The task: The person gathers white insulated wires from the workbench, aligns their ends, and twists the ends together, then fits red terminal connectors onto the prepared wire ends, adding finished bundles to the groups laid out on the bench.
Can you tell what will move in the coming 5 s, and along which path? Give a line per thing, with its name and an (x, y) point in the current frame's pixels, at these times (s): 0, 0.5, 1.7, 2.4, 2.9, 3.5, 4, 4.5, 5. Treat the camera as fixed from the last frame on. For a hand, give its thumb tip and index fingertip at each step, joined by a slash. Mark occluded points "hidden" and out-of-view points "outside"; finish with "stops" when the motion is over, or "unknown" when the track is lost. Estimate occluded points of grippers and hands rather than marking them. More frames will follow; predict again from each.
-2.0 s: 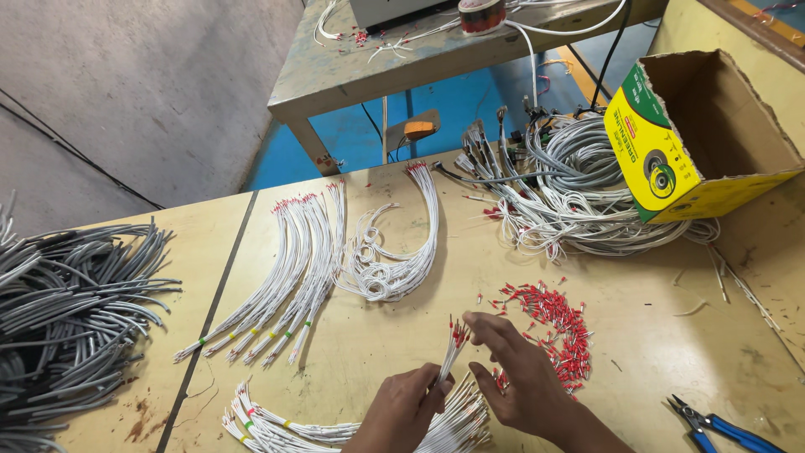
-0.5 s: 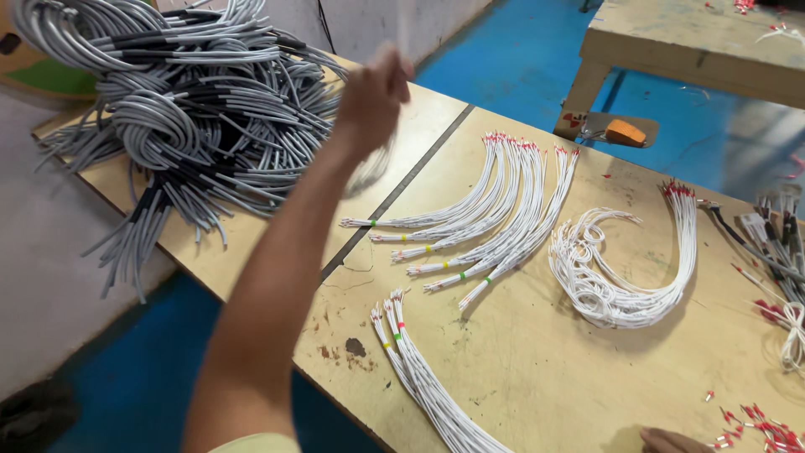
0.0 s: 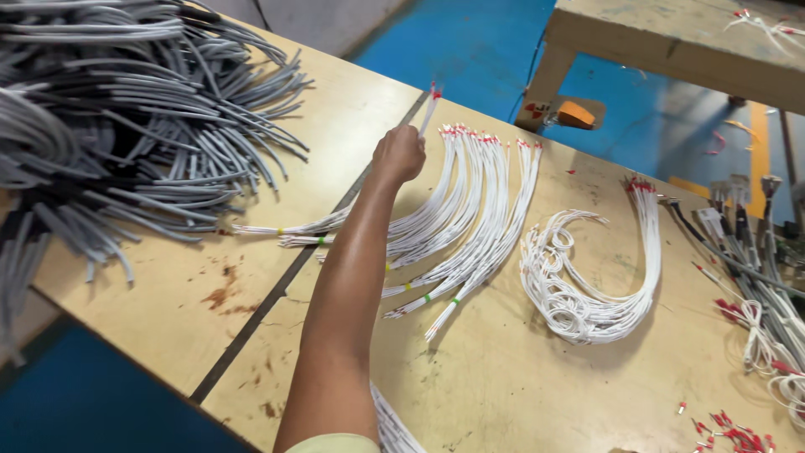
white wire bundle with red terminals and yellow tape: (342, 216) (373, 209) (396, 210) stops
thick white wire bunch with red and green tape: (392, 430) (392, 430) (392, 430) outside outside outside outside outside outside
left hand: (429, 131)/(421, 138) (435, 145)/(428, 141) (346, 405)/(363, 387) outside/(444, 436) outside outside outside outside outside
right hand: outside/(606, 442) (605, 452)/(608, 440) outside/(601, 441) outside outside outside outside outside outside

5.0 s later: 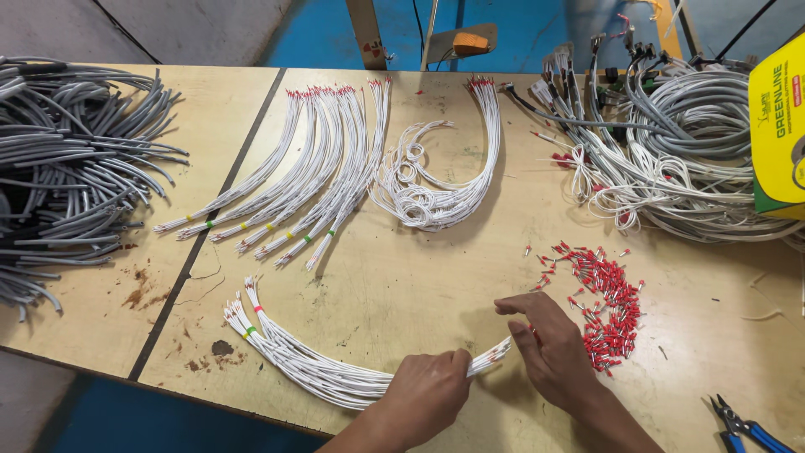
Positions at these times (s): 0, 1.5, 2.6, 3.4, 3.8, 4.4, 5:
thick white wire bunch with red and green tape: (350, 384) (138, 322) (329, 358) (430, 323) (430, 323) (262, 367) (302, 361)
thin white wire bundle: hidden hidden hidden hidden hidden (261, 367) (282, 368)
left hand: (466, 378)/(455, 372) outside (445, 311)/(428, 288) (251, 342)/(276, 312) (301, 314)/(316, 290) (236, 400)/(242, 379) (263, 442)/(266, 417)
right hand: (514, 320)/(504, 305) (511, 320)/(502, 304) (515, 319)/(503, 306) (484, 348)/(478, 335) (479, 342)/(476, 331) (490, 349)/(483, 318) (374, 375)/(377, 363)

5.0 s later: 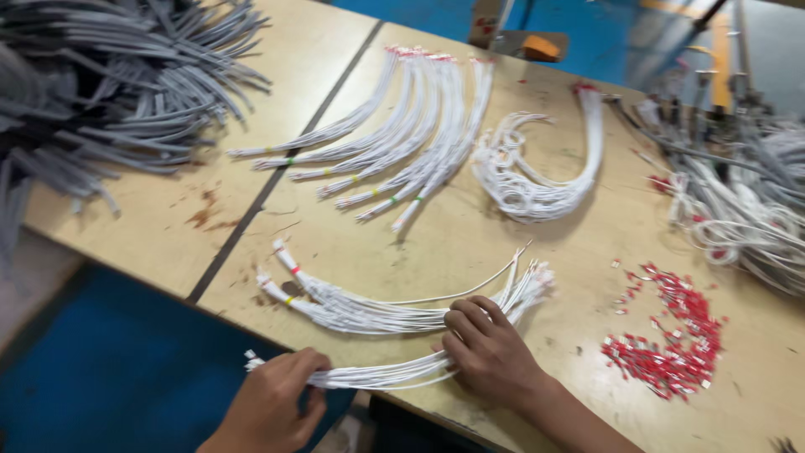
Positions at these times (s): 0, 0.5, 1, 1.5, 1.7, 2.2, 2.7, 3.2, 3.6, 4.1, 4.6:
thick white wire bunch with red and green tape: (405, 320) (435, 323) (551, 290) stops
thin white wire bundle: (352, 323) (469, 354) (471, 358) (487, 346) (515, 337) (589, 324) (586, 314) (590, 308) (589, 304) (595, 312) (588, 313)
left hand: (316, 392)/(324, 368) (336, 312)/(347, 289) (472, 348)/(484, 302) (491, 334)/(504, 287) (514, 344)/(528, 291) (574, 337)/(581, 341) (571, 327)/(576, 328) (581, 320)/(577, 329) (588, 312)/(586, 326) (592, 328)/(580, 339) (593, 323)/(582, 336)
right hand: (443, 351)/(451, 340) (527, 335)/(561, 350) (521, 352)/(533, 358) (541, 338)/(551, 338) (573, 327)/(580, 315) (638, 308)/(651, 279) (613, 306)/(614, 294) (608, 308)/(602, 296) (606, 314)/(598, 318) (673, 311)/(662, 313) (600, 318)/(594, 317)

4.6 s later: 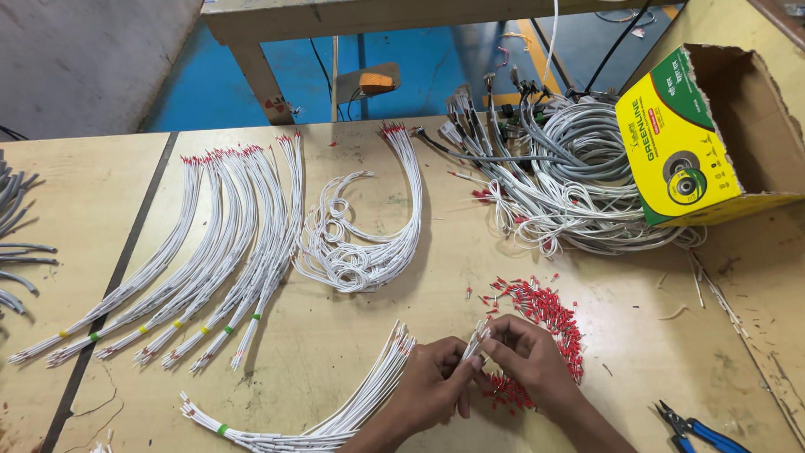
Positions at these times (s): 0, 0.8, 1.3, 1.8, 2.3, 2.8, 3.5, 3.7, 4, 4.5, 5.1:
right hand: (489, 342)/(486, 341) (497, 335)/(496, 344) (500, 336)/(498, 344) (502, 333)/(499, 338) (529, 328)/(521, 329) (497, 344)/(492, 346) (540, 316)/(537, 323) (530, 321)/(517, 337) (495, 353)/(498, 362) (513, 334)/(506, 340) (498, 348)/(499, 353)

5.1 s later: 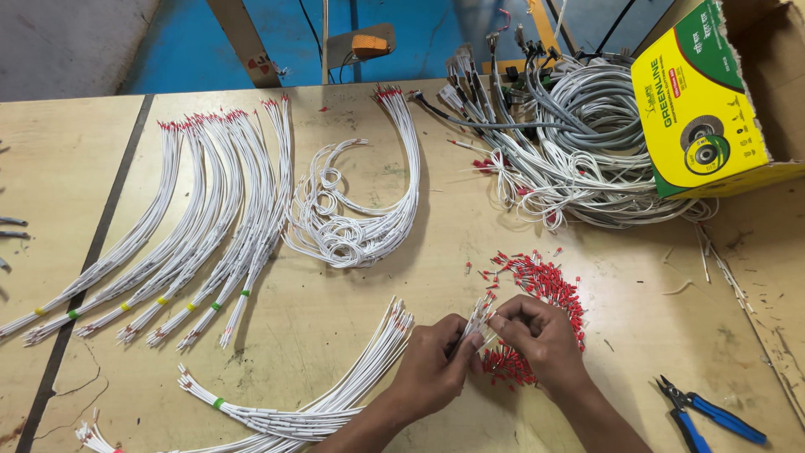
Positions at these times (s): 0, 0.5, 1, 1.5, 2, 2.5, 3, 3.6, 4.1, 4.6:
thin white wire bundle: (474, 327) (475, 324) (475, 332) (477, 331) (472, 335) (479, 336) (472, 333) (476, 334) (477, 335) (481, 344)
right hand: (497, 322)/(497, 328) (502, 314)/(502, 319) (527, 306)/(517, 311) (493, 319)/(494, 324) (520, 302)/(512, 311) (497, 318)/(500, 326) (540, 299)/(531, 305) (489, 326)/(486, 327) (494, 323)/(491, 322) (586, 281)/(579, 277)

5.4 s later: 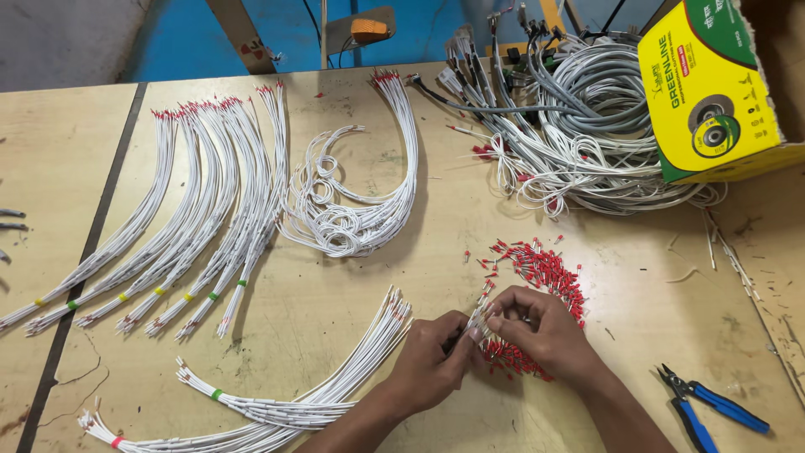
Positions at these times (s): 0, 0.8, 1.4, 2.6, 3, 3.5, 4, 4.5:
thin white wire bundle: (475, 327) (473, 326) (480, 323) (481, 331) (483, 338) stops
right hand: (492, 323)/(492, 321) (493, 321)/(492, 322) (501, 314)/(502, 314) (498, 314)/(500, 318) (550, 276)/(545, 282) (513, 298)/(505, 302) (499, 317)/(499, 319) (546, 294)/(535, 299)

